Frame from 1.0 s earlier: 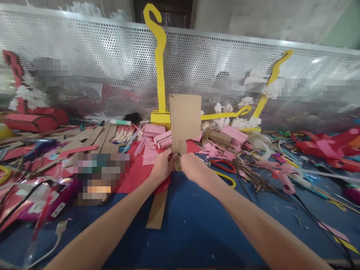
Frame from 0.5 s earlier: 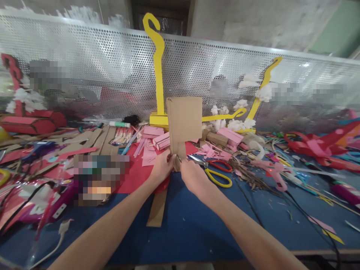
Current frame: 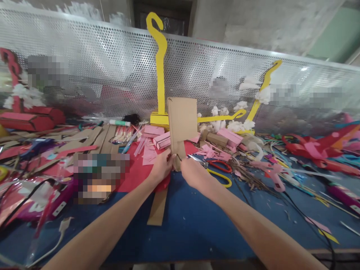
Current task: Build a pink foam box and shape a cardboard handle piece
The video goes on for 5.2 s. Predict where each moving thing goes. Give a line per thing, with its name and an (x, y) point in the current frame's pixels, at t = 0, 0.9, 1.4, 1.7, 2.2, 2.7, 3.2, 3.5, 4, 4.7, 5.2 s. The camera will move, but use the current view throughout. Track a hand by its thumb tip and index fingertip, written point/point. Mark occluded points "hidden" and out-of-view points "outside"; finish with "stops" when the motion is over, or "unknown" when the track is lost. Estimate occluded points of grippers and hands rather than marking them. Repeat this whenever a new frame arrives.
brown L-shaped cardboard piece: (182, 126) (187, 124) (186, 124) (169, 119) (170, 124) (173, 121) (156, 104) (141, 92) (161, 98) (163, 94) (167, 87)
scissors with yellow and red handles: (214, 170) (214, 170) (214, 170) (214, 170) (214, 170) (216, 165) (224, 153) (204, 157) (203, 161) (200, 161) (197, 168)
thin pen: (179, 157) (179, 158) (191, 177) (206, 162) hidden hidden hidden hidden hidden hidden hidden
left hand: (176, 155)/(175, 160) (176, 155)/(174, 159) (176, 153)/(173, 158) (170, 148)/(169, 152) (171, 149)/(169, 155) (172, 146)/(171, 149) (171, 145)/(168, 145) (164, 138)/(162, 144) (174, 145)/(171, 155) stops
right hand: (180, 175)/(182, 168) (185, 167)/(183, 169) (194, 181)/(195, 189) (210, 168)/(218, 182) (208, 144)/(208, 145) (221, 173)/(216, 168) (214, 162)/(207, 164) (195, 173)/(190, 179) (193, 176)/(192, 180) (192, 177)/(193, 181) (186, 181)/(190, 183)

